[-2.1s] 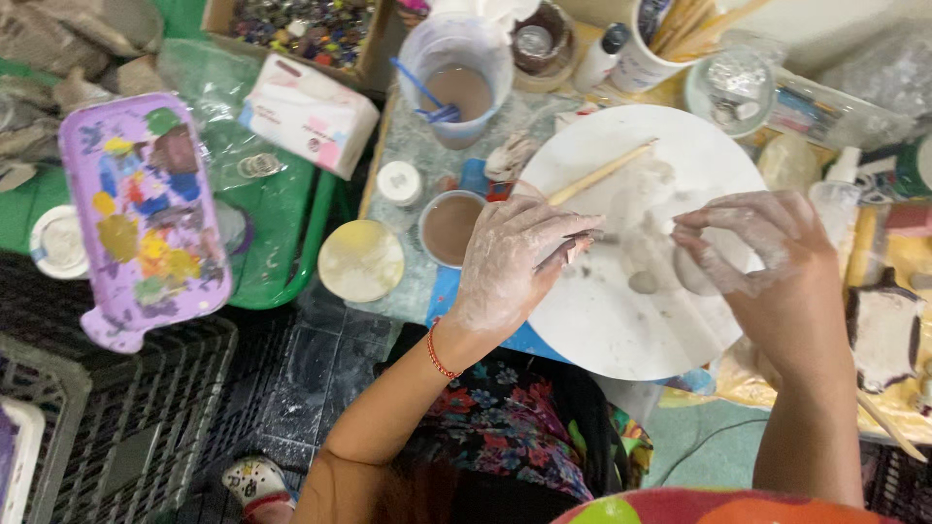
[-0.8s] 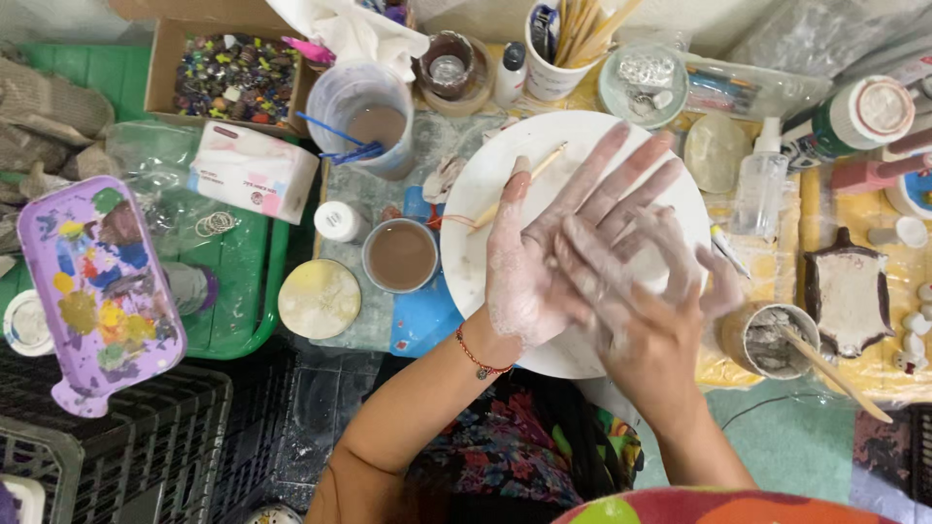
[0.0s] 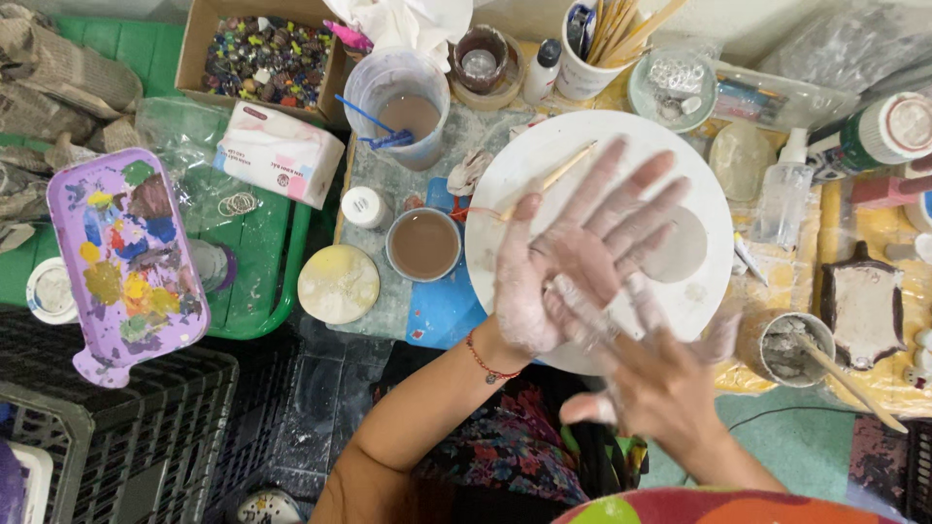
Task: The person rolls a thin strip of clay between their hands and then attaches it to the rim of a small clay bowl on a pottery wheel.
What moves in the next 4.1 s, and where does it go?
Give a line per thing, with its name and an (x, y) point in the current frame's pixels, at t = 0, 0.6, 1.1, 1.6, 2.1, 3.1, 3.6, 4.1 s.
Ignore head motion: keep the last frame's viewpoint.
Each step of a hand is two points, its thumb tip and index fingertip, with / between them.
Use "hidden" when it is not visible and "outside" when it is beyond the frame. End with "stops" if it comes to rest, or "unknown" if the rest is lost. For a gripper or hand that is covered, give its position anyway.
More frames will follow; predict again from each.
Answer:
left hand: (530, 182)/(626, 131) (534, 192)/(624, 153) (508, 225)/(596, 176) (490, 229)/(585, 176) (517, 234)/(623, 204) (533, 237)/(605, 233) (519, 235)/(610, 208) (518, 233)/(616, 184)
right hand: (550, 413)/(552, 306) (583, 372)/(578, 287) (528, 225)/(626, 108) (514, 252)/(593, 121) (531, 222)/(612, 96) (542, 232)/(627, 105) (512, 285)/(573, 161) (530, 335)/(582, 231)

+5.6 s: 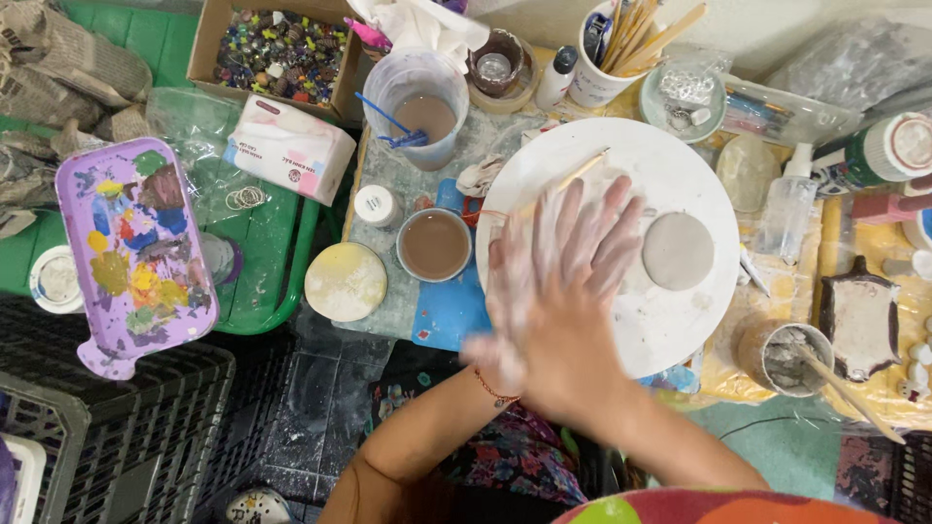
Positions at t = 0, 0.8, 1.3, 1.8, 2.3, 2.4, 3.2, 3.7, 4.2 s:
short thin gray clay strip: hidden (590, 277) (587, 318) hidden hidden hidden hidden (557, 324) (566, 332)
left hand: (467, 267)/(537, 181) (494, 242)/(592, 179) (510, 233)/(606, 166) (519, 282)/(574, 163) (526, 244)/(567, 159) (548, 257)/(601, 176) (546, 266)/(588, 200) (520, 231)/(595, 175) (524, 240)/(606, 177)
right hand: (464, 342)/(520, 223) (611, 280)/(657, 217) (582, 327)/(608, 316) (515, 343)/(560, 238) (505, 352)/(556, 241) (524, 334)/(570, 219) (518, 401)/(560, 254) (730, 314)/(725, 206) (562, 345)/(579, 326)

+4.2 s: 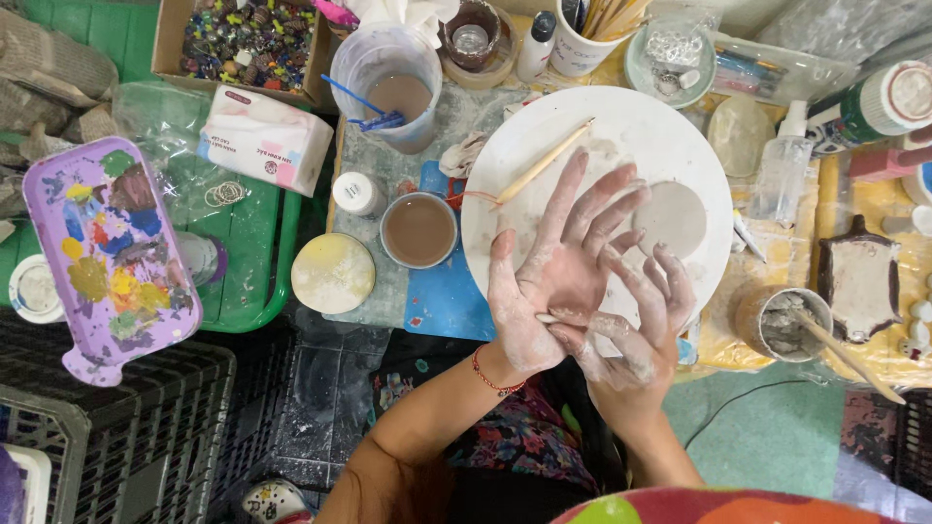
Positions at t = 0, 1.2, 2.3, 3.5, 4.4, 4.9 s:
short thin gray clay strip: (552, 319) (686, 334) (728, 246) (707, 195) hidden hidden
left hand: (499, 227)/(584, 154) (686, 350)/(691, 318) (674, 297)/(680, 280) (686, 239)/(693, 227) (707, 245)/(719, 202) (718, 251)/(683, 174)
right hand: (552, 331)/(567, 311) (667, 336)/(698, 324) (720, 250)/(751, 256) (720, 205)/(730, 197) (685, 267)/(703, 240) (667, 264)/(704, 219)

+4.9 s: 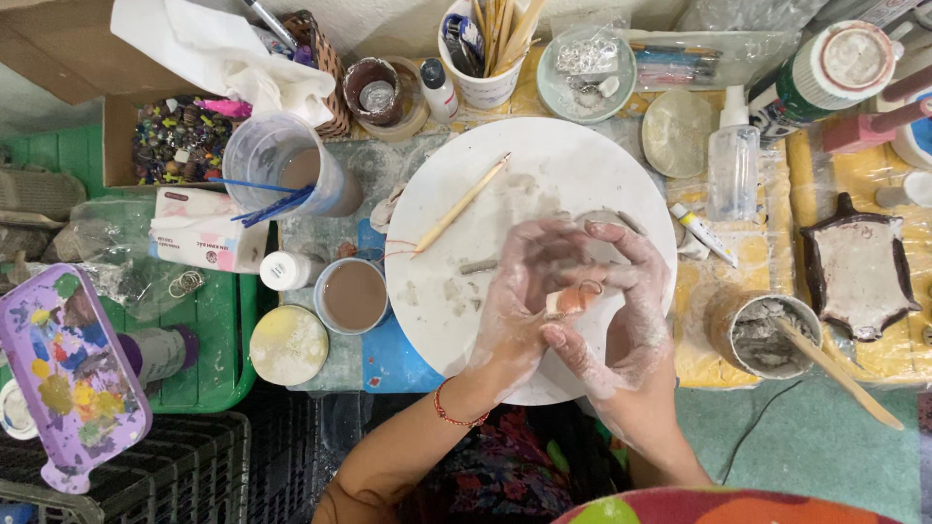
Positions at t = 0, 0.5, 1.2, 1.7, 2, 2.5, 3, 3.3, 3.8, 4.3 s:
short thin gray clay strip: hidden (638, 231) (635, 230) (633, 230) (634, 230) (632, 232) (618, 223) stops
left hand: (588, 313)/(566, 225) (602, 254)/(610, 205) (637, 250)/(667, 188) (622, 247)/(658, 181) (628, 245)/(657, 178) (626, 243)/(653, 172) (566, 210)/(579, 142) (511, 222)/(523, 178) (380, 217)/(451, 180) (347, 262)/(424, 173)
right hand: (546, 330)/(578, 277) (624, 280)/(661, 238) (649, 268)/(666, 234) (643, 269)/(663, 240) (645, 271)/(669, 239) (641, 275)/(664, 243) (655, 273)/(682, 244) (598, 253)/(603, 220) (543, 232)/(545, 213) (351, 348)/(394, 204)

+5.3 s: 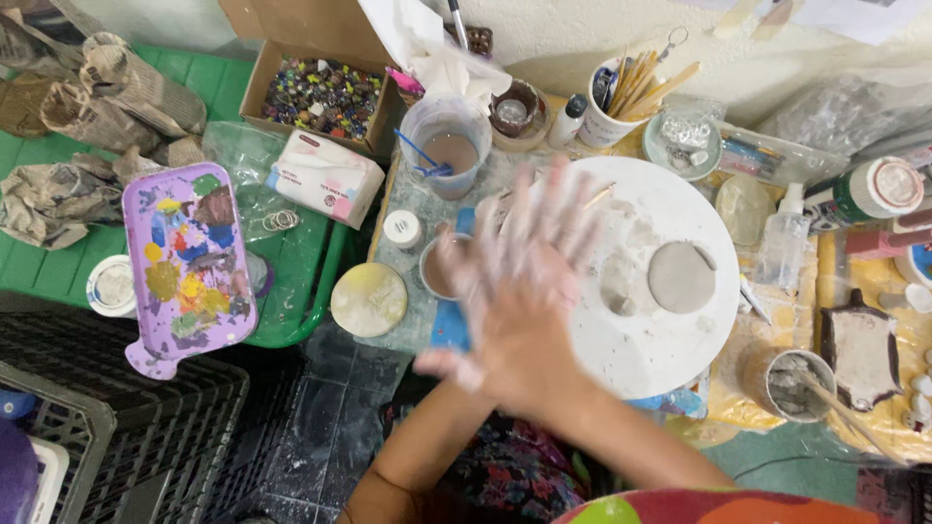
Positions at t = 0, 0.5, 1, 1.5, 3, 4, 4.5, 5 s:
left hand: (415, 257)/(493, 152) (481, 269)/(585, 186) (566, 220)/(646, 176) (521, 204)/(582, 148) (533, 219)/(601, 168) (581, 244)/(660, 204) (568, 236)/(634, 192) (576, 224)/(660, 186)
right hand: (408, 363)/(444, 227) (480, 297)/(542, 194) (610, 336)/(637, 195) (497, 425)/(554, 294) (507, 369)/(550, 260) (497, 370)/(531, 250) (490, 383)/(537, 266) (623, 347)/(626, 293)

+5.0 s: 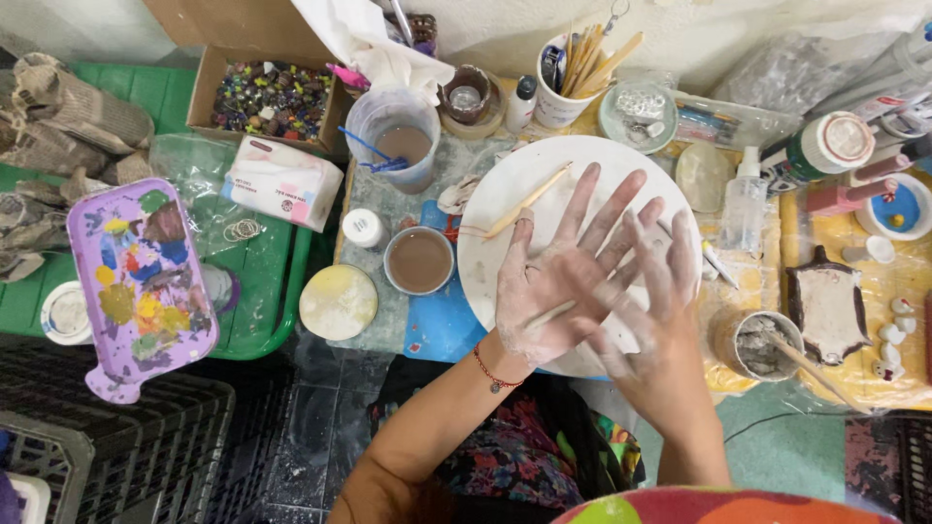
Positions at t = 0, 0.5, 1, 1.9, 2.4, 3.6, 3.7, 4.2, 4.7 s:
longer thin gray clay strip: (550, 313) (612, 318) (655, 331) (728, 255) (696, 246) (683, 249) (682, 252) (682, 254) (679, 261)
left hand: (517, 206)/(601, 159) (577, 247)/(647, 216) (649, 327)/(654, 325) (611, 292)/(613, 268) (603, 280)/(597, 248) stops
right hand: (579, 325)/(575, 271) (629, 325)/(655, 309) (674, 340)/(704, 324) (744, 280)/(745, 264) (700, 256)/(713, 249) (685, 249)/(694, 253) (683, 251)/(694, 250) (686, 278)/(699, 261) (677, 289)/(697, 279)

